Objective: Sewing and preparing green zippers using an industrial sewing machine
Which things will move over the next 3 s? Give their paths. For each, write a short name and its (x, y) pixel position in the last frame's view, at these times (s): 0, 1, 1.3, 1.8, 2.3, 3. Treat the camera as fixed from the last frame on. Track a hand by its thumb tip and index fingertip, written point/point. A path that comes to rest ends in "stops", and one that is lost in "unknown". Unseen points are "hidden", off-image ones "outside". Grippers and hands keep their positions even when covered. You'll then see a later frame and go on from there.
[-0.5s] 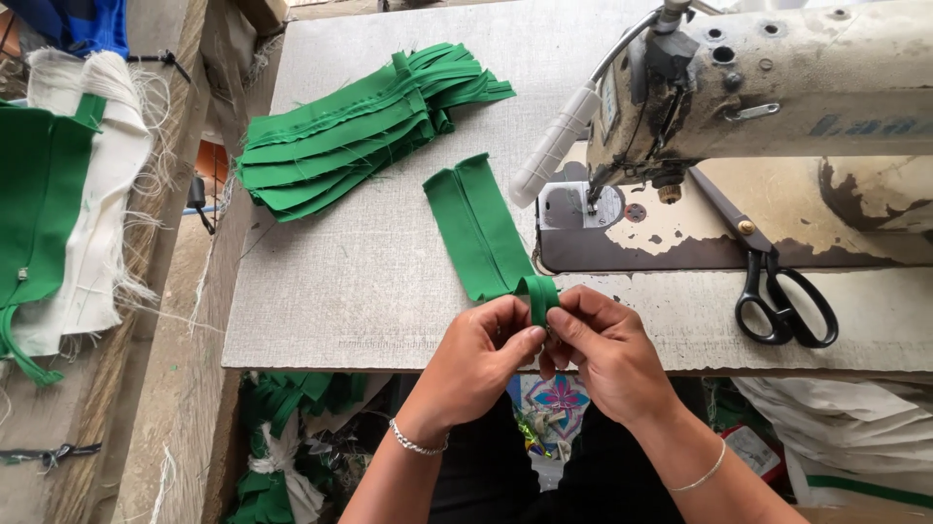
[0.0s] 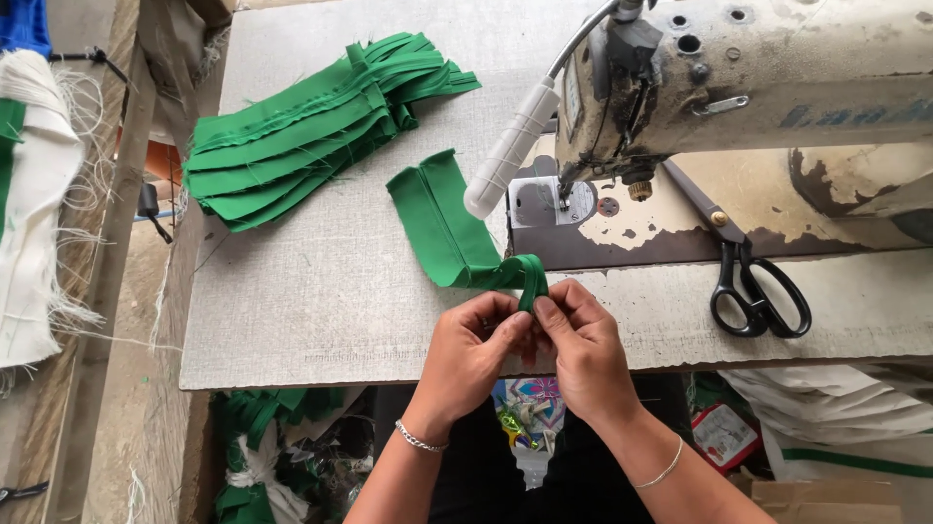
green fabric zipper strip: (459, 243) (457, 246) (459, 246) (473, 254) (475, 218) (477, 214)
left hand: (535, 318)/(541, 324) (537, 327)/(532, 335) (526, 333)/(520, 346) (548, 342)/(546, 354) (596, 221)/(595, 233) (605, 212)/(593, 224)
right hand: (540, 302)/(529, 317) (539, 311)/(528, 328) (543, 335)/(530, 344) (554, 348)/(558, 352) (597, 219)/(603, 223) (611, 214)/(614, 215)

